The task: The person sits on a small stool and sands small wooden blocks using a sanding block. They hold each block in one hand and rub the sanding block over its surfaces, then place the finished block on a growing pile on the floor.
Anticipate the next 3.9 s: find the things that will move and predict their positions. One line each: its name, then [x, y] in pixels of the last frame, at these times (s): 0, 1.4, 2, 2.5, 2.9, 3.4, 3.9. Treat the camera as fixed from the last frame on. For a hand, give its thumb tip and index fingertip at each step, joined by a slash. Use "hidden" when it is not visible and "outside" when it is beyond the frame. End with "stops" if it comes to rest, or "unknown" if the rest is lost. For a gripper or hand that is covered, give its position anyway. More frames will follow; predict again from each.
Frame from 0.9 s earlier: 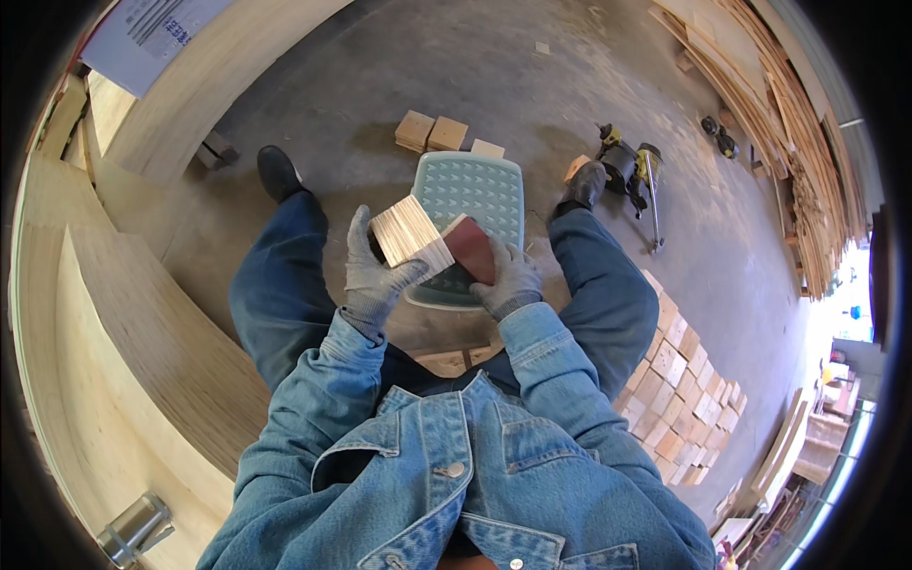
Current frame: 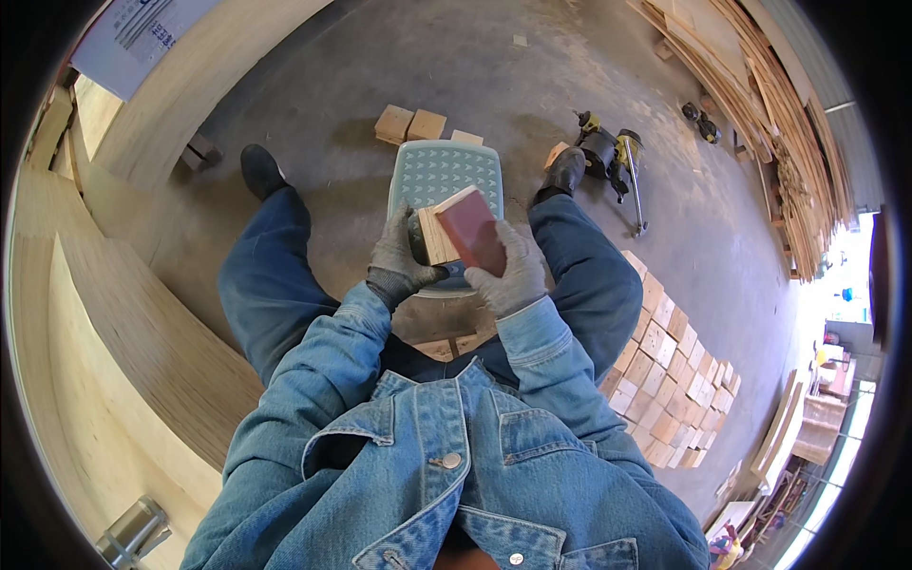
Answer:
small light plywood block: [436, 237] [439, 246] [462, 228] [451, 237] [465, 228] [449, 237] [449, 240]
dark red sanding block: [472, 232] [449, 228] [468, 268] [446, 176] [470, 270] [450, 184] [459, 232]
left hand: [451, 269]/[414, 203] [463, 262]/[442, 209] stops
right hand: [473, 273]/[502, 224] [448, 262]/[452, 215] [464, 300]/[468, 255] [441, 210]/[451, 169] [466, 303]/[469, 258] [447, 219]/[454, 175] [459, 265]/[460, 220]

